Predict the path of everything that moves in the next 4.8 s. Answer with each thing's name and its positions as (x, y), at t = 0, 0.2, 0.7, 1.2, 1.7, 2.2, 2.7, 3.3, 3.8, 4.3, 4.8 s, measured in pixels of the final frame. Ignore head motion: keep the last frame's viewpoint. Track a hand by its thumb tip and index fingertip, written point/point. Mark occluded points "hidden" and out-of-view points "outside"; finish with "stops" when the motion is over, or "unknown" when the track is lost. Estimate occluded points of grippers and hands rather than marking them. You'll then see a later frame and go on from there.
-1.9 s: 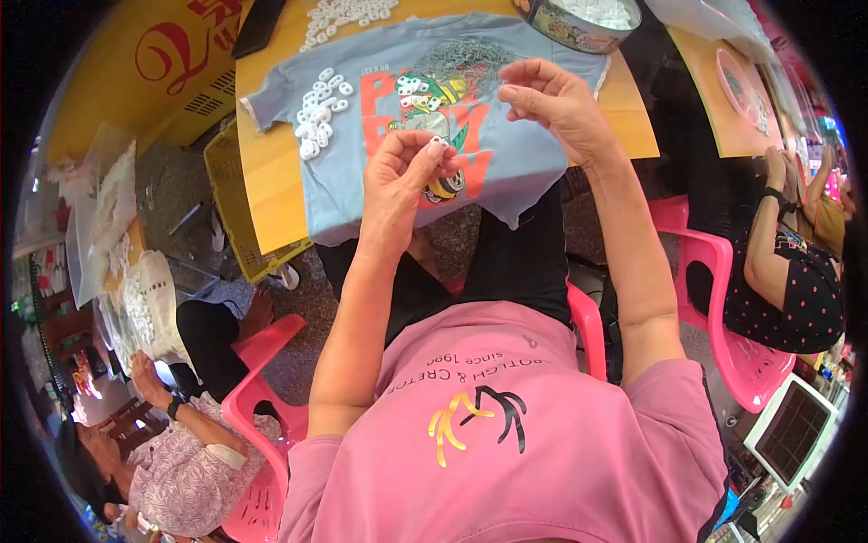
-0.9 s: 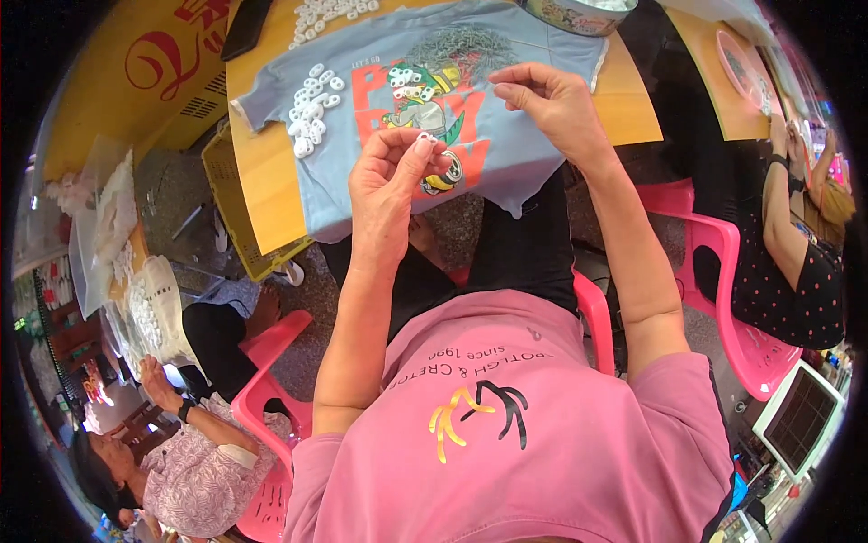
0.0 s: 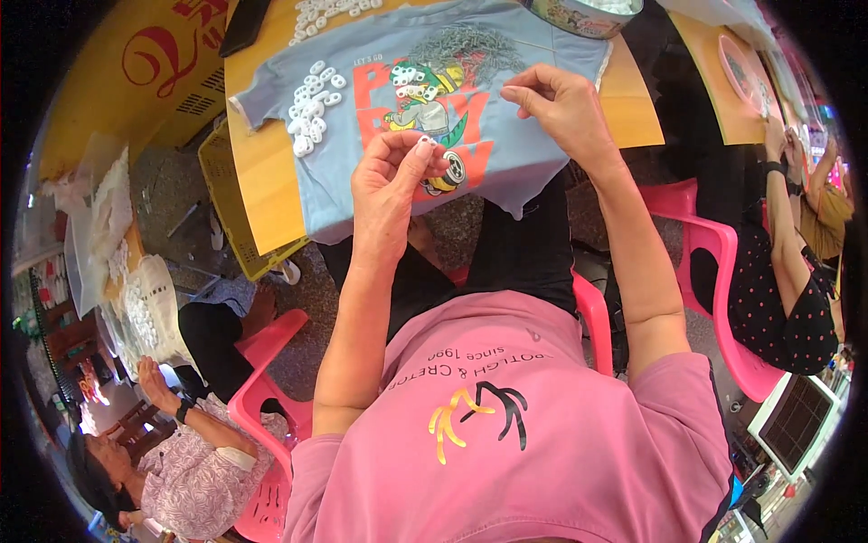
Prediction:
small white two-hole plastic insert: (429, 141) (429, 141) (436, 136) (446, 136) (444, 144) (431, 141) (419, 139) (435, 140) (436, 133) (429, 150) (339, 159)
tiny metal spring: (502, 90) (503, 89) (456, 115) (456, 126) (454, 139) (435, 136) (438, 135) (442, 134) (446, 128) (435, 145) (379, 152)
left hand: (425, 142)/(426, 140) (425, 143)/(427, 140) (432, 139)/(435, 136) (440, 143)/(437, 139) (444, 150)/(440, 153) (436, 144)/(434, 145) (419, 144)/(423, 143) (436, 147)/(435, 144) (436, 138)/(436, 139) (429, 155)/(432, 157) (339, 165)/(344, 164)
right hand: (511, 92)/(514, 89) (509, 90)/(510, 85) (470, 111)/(464, 115) (467, 119)/(455, 122) (464, 130)/(455, 132) (449, 126)/(444, 136) (457, 120)/(449, 121) (443, 133)/(455, 130) (453, 120)/(463, 123) (440, 141)/(450, 143) (360, 112)/(359, 108)

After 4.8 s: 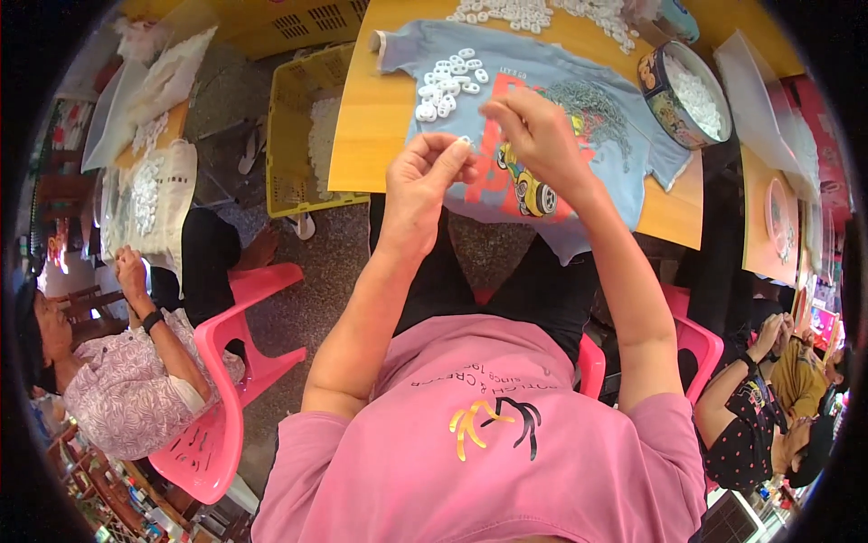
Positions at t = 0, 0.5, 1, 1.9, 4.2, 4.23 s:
small white two-hole plastic insert: (464, 140) (451, 136) (513, 141) (557, 161) stops
white oval plastic cord-lock shell: (471, 87) (473, 80) (542, 136) (578, 158) (583, 163) (586, 162)
tiny metal spring: (508, 154) (459, 139) hidden hidden hidden hidden
left hand: (464, 145)/(464, 146) (448, 140)/(449, 142) (506, 146)/(507, 140) (555, 164)/(548, 161) stops
right hand: (494, 111)/(492, 107) (478, 82)/(485, 79) (555, 139)/(536, 123) (592, 163)/(563, 135) (595, 169)/(584, 160) (599, 167)/(588, 159)

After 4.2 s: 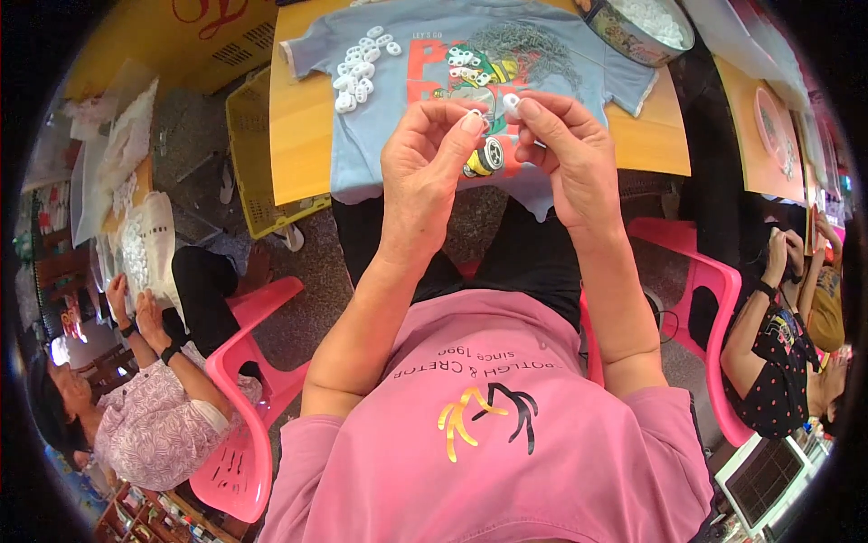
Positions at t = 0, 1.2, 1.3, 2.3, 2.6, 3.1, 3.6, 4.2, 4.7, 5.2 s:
white oval plastic cord-lock shell: (511, 103) (488, 106) (489, 105) (454, 137) (253, 120) hidden hidden hidden hidden hidden
small white two-hole plastic insert: hidden hidden hidden hidden hidden hidden hidden (459, 85) (514, 138) (517, 139)
left hand: (475, 117)/(472, 113) (479, 121)/(477, 118) (479, 121)/(478, 118) (460, 138)/(478, 122) (268, 117)/(257, 105) (346, 130)/(330, 106) (418, 144)/(420, 124) (439, 127)/(443, 110) (503, 147)/(506, 138) (509, 145)/(511, 139)
right hand: (531, 105)/(519, 100) (503, 119)/(504, 106) (504, 117)/(505, 105) (481, 138)/(483, 92) (502, 92)/(499, 78) (428, 47)/(433, 41) (465, 59)/(464, 48) (470, 85)/(471, 79) (519, 145)/(515, 133) (533, 145)/(523, 141)

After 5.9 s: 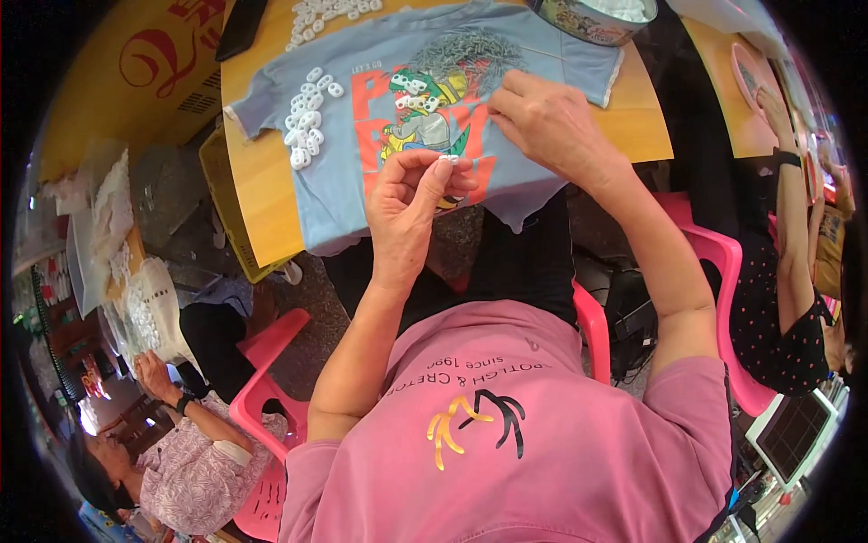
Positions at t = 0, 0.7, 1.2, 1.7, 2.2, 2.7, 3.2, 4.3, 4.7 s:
small white two-hole plastic insert: (449, 159) (449, 151) (451, 167) (449, 170) (447, 170) (451, 174) (441, 157) (384, 141) (332, 168)
tiny metal spring: hidden (468, 135) (458, 155) (456, 162) (454, 161) (457, 171) (449, 155) hidden hidden
left hand: (444, 162)/(445, 158) (445, 160)/(447, 152) (447, 177)/(447, 168) (448, 181)/(447, 172) (446, 181)/(448, 170) (444, 182)/(451, 176) (437, 163)/(441, 162) (381, 148)/(390, 146) (325, 173)/(333, 169)
right hand: (504, 112)/(502, 106) (485, 132)/(470, 124) (475, 150)/(461, 147) (471, 157)/(462, 155) (471, 163)/(462, 159) (467, 175)/(473, 164) (462, 154)/(472, 153) (489, 108)/(490, 99) (494, 141)/(495, 130)

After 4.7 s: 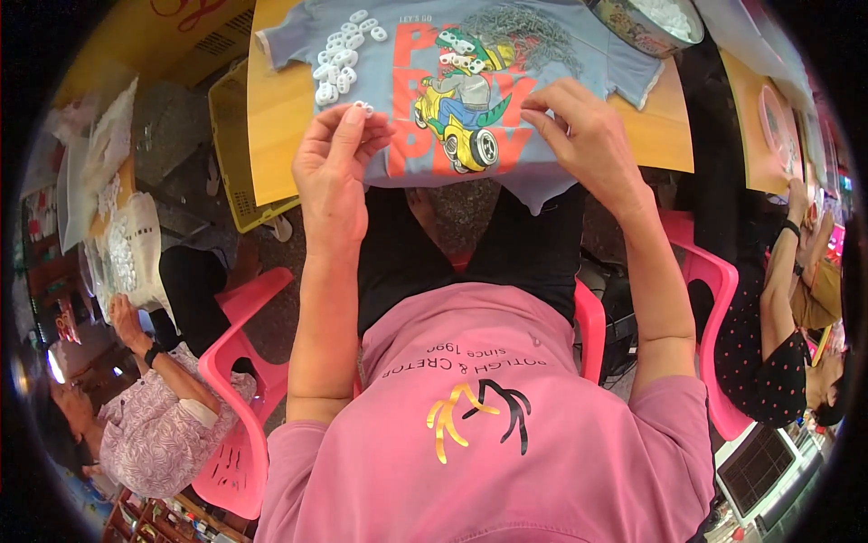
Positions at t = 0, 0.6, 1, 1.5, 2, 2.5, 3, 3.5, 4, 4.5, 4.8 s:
small white two-hole plastic insert: (364, 107) (351, 122) (350, 128) (349, 128) (354, 129) (363, 129) (428, 97) (490, 109) (485, 112) (478, 102) (482, 103)
tiny metal spring: hidden hidden hidden hidden hidden (549, 87) (518, 76) (499, 98) (493, 104) (484, 96) (495, 94)
left hand: (356, 110)/(363, 109) (341, 126)/(351, 121) (338, 132)/(348, 127) (337, 132)/(347, 127) (342, 133)/(352, 126) (353, 131)/(360, 126) (419, 103)/(423, 101) (486, 114)/(485, 112) (483, 118)/(478, 116) (485, 107)/(476, 108) (480, 103)/(478, 107)
right hand: (533, 115)/(536, 106) (496, 184)/(470, 127) (541, 168)/(521, 124) (568, 97)/(565, 85) (554, 88)/(559, 80) (560, 85)/(565, 80) (536, 81)/(523, 66) (522, 91)/(506, 98) (509, 98)/(496, 101) (498, 94)/(490, 99) (508, 91)/(491, 98)

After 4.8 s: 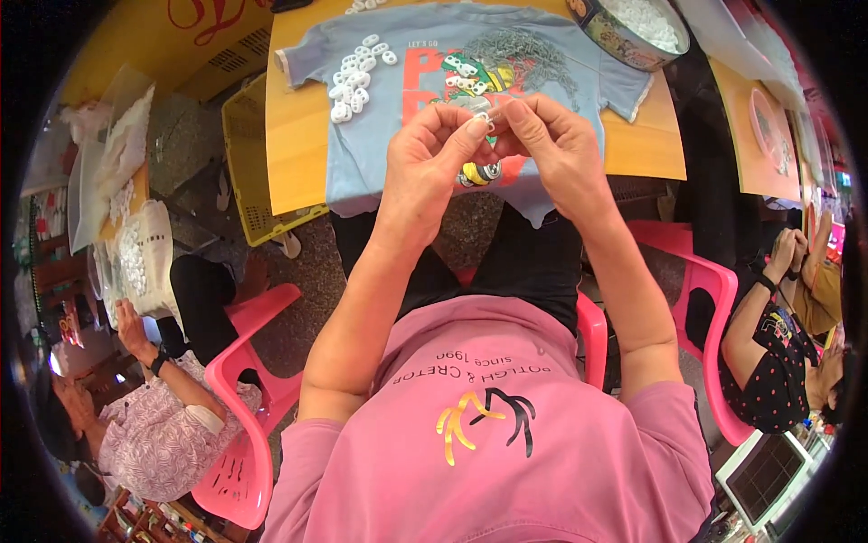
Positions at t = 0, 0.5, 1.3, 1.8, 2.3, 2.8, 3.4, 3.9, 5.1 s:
small white two-hole plastic insert: (484, 121) (491, 128) (470, 143) (391, 133) (378, 132) (432, 116) (466, 122) (476, 125) (475, 117)
white oval plastic cord-lock shell: (389, 57) (389, 57) (389, 57) (389, 57) (391, 48) (457, 104) (492, 103) stops
tiny metal spring: (496, 113) (498, 126) (478, 142) (399, 134) (388, 129) (443, 114) hidden hidden hidden
left hand: (482, 121)/(481, 125) (491, 132)/(488, 137) (470, 145)/(471, 149) (388, 138)/(392, 140) (374, 137)/(376, 135) (431, 121)/(429, 114) (463, 124)/(461, 122) (476, 130)/(472, 130) (476, 121)/(469, 124)
right hand: (507, 109)/(492, 116) (506, 128)/(514, 123) (483, 141)/(491, 142) (409, 82)/(417, 83) (393, 52)/(399, 45) (469, 97)/(447, 100) (510, 111)/(489, 109) (520, 112)/(496, 96) (519, 109)/(496, 90)

